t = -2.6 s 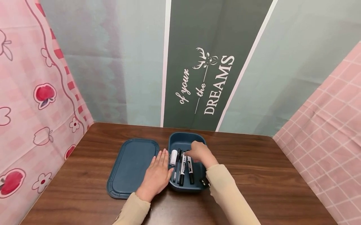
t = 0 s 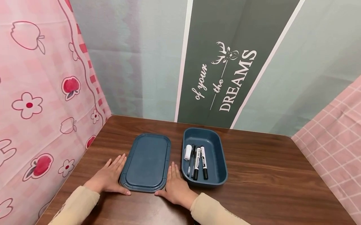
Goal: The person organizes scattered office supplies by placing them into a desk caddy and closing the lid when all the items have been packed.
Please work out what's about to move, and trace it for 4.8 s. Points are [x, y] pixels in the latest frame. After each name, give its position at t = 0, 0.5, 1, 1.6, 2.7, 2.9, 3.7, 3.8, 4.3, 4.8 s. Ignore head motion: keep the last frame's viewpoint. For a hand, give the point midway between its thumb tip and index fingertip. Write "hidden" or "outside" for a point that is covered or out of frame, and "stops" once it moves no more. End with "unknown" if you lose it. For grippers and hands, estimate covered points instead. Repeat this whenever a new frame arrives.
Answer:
dark blue plastic lid: [146, 161] [146, 161] [142, 151] [164, 143] [228, 156] [226, 153] [224, 146] [223, 146] [221, 146] [239, 143]
left hand: [130, 178] [130, 176] [125, 167] [146, 161] [207, 171] [205, 168] [234, 145] [239, 141] [242, 137] [246, 127]
right hand: [165, 182] [166, 180] [164, 168] [191, 160] [258, 174] [256, 171] [248, 157] [246, 157] [242, 157] [247, 152]

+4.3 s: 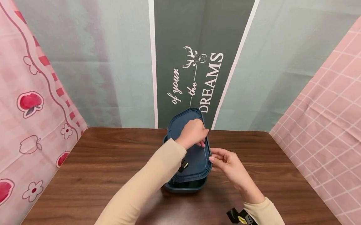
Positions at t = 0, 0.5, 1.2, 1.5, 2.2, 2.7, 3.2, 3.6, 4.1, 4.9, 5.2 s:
dark blue plastic lid: [190, 147] [206, 142] [198, 140] [193, 144] [184, 163] [183, 160] stops
left hand: [210, 136] [212, 126] [198, 115] [176, 131] [166, 160] [166, 157] [173, 142] [181, 143] stops
right hand: [211, 156] [216, 151] [212, 155] [220, 152] [210, 164] [208, 161] [201, 143] [190, 142] stops

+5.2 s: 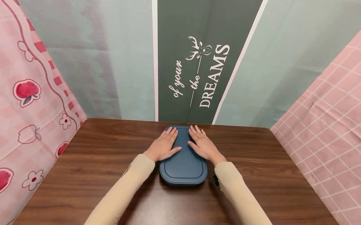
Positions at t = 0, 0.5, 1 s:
left hand: [183, 140] [181, 152] unknown
right hand: [192, 137] [191, 153] [191, 153]

